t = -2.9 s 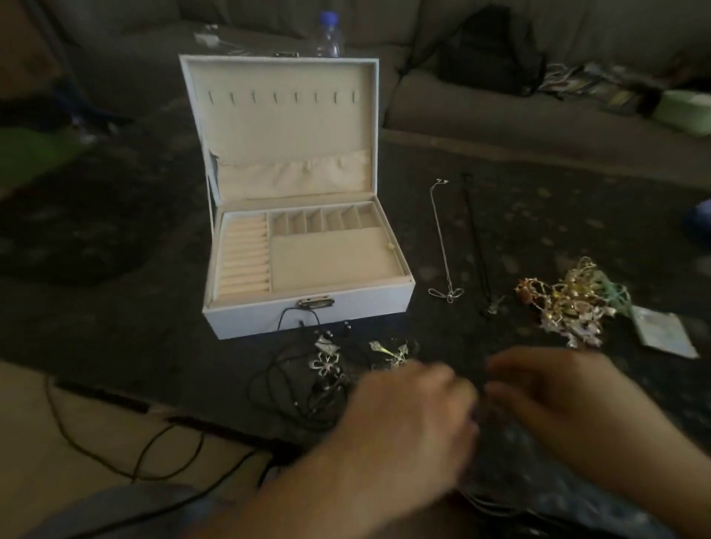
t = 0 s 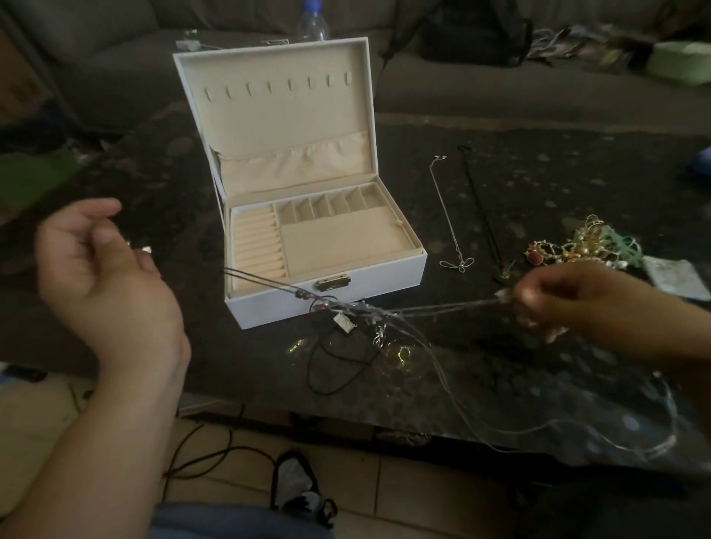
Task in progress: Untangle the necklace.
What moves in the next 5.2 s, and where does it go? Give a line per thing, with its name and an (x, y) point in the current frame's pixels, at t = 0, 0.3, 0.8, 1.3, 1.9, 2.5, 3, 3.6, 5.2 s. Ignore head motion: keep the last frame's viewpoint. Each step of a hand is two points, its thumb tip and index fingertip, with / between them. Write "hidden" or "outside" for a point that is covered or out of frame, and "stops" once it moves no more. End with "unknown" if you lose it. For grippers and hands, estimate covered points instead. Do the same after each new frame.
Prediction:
tangled bunch of black cord and silver pendant necklaces: (361, 320) (391, 313) (410, 332) (428, 346) (444, 339) (442, 328) (452, 335) (459, 321) hidden
left hand: (92, 225)/(109, 210) (215, 234)/(225, 220) (379, 474)/(407, 467) (398, 334)/(413, 308) (336, 262)/(356, 267) (287, 248)/(294, 259) (447, 338)/(436, 322) (431, 292)/(434, 319) unknown
right hand: (513, 298)/(512, 316) (548, 288)/(564, 313) (447, 310)/(431, 289) (465, 344)/(459, 345) (470, 346)/(492, 351) (490, 331)/(501, 335) (462, 338)/(456, 323) (489, 301)/(480, 308) unknown

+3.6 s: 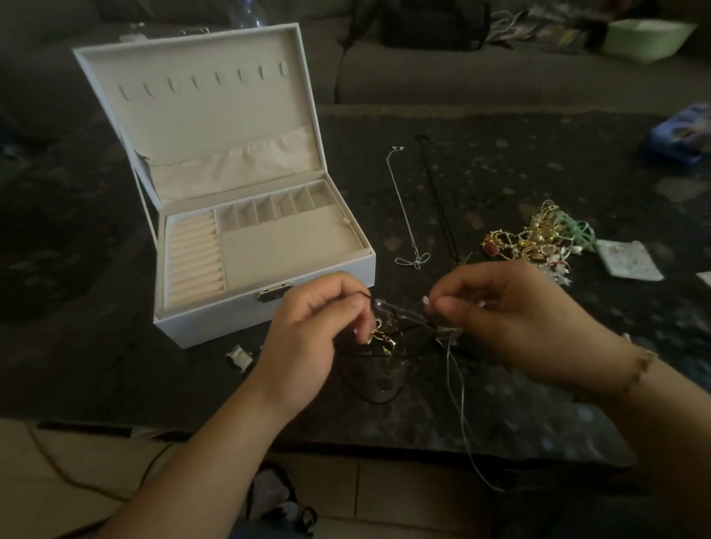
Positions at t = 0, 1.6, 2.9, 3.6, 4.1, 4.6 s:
tangled bunch of black cord and silver pendant necklaces: (398, 328) hidden hidden (443, 347) (467, 351) (455, 347)

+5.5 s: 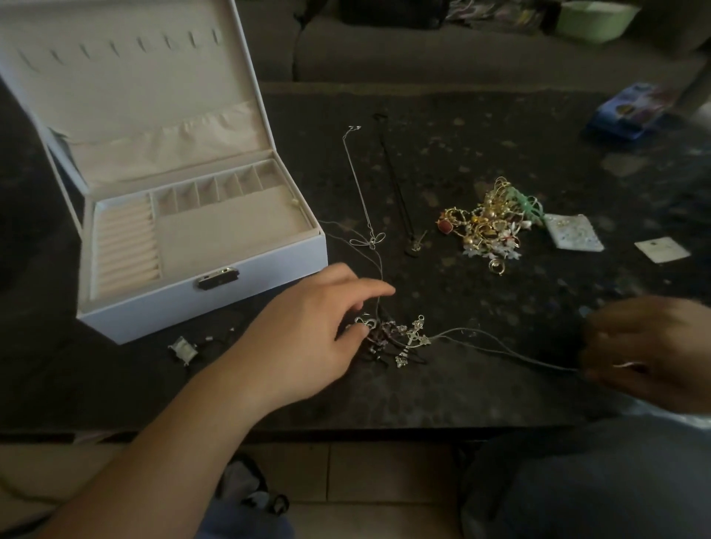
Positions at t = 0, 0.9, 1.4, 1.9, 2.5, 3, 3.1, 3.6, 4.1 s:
tangled bunch of black cord and silver pendant necklaces: (391, 339) (392, 339) (390, 335) (383, 335) (369, 326) (369, 330) (371, 332) hidden hidden
left hand: (377, 324)/(405, 278) (367, 330)/(370, 332) (370, 329)/(371, 329) (376, 331)/(378, 328) (341, 306)/(344, 314) (337, 314)/(349, 307) (350, 318)/(353, 309) unknown
right hand: (588, 398)/(576, 392) (431, 310)/(406, 317) (437, 327)/(423, 313) (483, 267)/(495, 278) (491, 284)/(499, 274) (480, 303)/(434, 253) (473, 300)/(437, 249) unknown

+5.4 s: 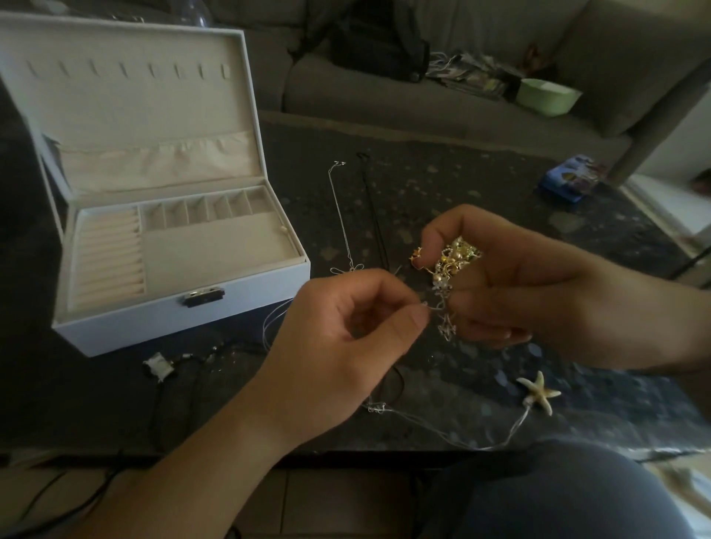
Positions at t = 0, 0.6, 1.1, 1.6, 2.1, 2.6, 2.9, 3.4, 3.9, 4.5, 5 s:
tangled bunch of black cord and silver pendant necklaces: hidden (381, 384) (371, 380) (376, 373) (364, 373) (371, 369) (364, 370) (370, 368) (378, 368) (374, 370) (355, 358)

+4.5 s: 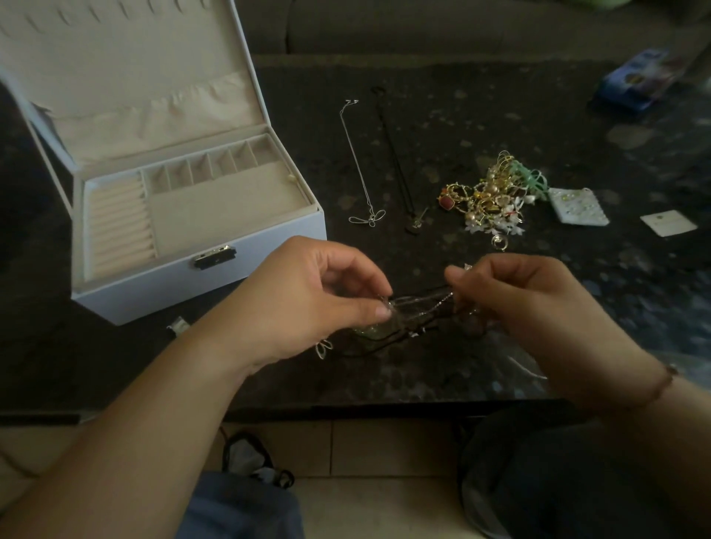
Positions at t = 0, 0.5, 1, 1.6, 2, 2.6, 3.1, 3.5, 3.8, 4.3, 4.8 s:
tangled bunch of black cord and silver pendant necklaces: (400, 320) (376, 308) (385, 307) (385, 302) (396, 305) (384, 316) (392, 319) (362, 311) (369, 306) (384, 307) (383, 318)
left hand: (400, 319)/(397, 298) (399, 276)/(398, 276) (393, 258)/(399, 278) (361, 253)/(370, 250) (381, 280)/(390, 275) (363, 295)/(375, 302) (372, 316)/(387, 323) (358, 274)/(388, 281) (361, 283)/(396, 273) (372, 293)/(405, 258) (378, 298)/(395, 286)
right hand: (435, 272)/(456, 305) (386, 314)/(394, 282) (388, 302)/(386, 289) (424, 289)/(400, 310) (408, 297)/(393, 297) (406, 298)/(395, 300) (411, 269)/(401, 259) (365, 311)/(354, 283) (380, 304)/(369, 273) (383, 297)/(378, 292) (390, 297)/(388, 292)

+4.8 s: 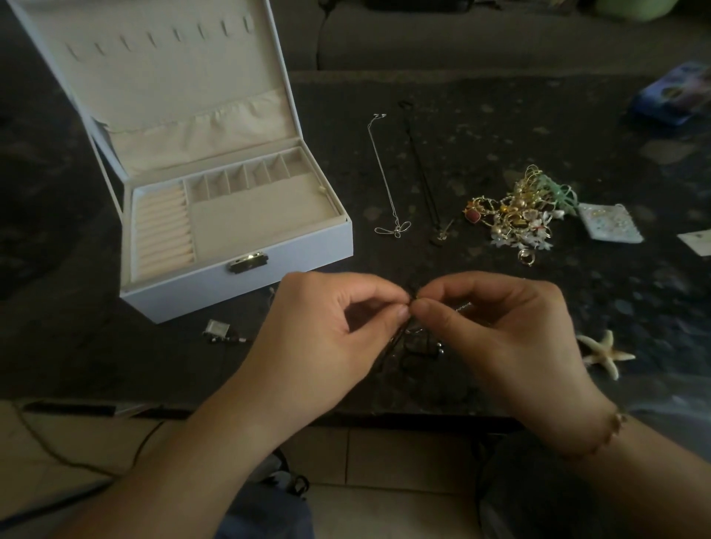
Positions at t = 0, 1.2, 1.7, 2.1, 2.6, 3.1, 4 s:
tangled bunch of black cord and silver pendant necklaces: (411, 328) (386, 331) (384, 330) (388, 331) (396, 335) (401, 335) (405, 367)
left hand: (405, 308)/(424, 298) (371, 308)/(376, 328) (350, 306)/(361, 323) (365, 317)/(377, 333) (367, 323)/(380, 336) (374, 315)/(383, 332) (379, 360)/(373, 371)
right hand: (419, 308)/(417, 303) (430, 301)/(422, 311) (424, 323)/(410, 322) (404, 325)/(404, 314) (424, 316)/(414, 319) (429, 315)/(415, 326) (405, 335)/(398, 353)

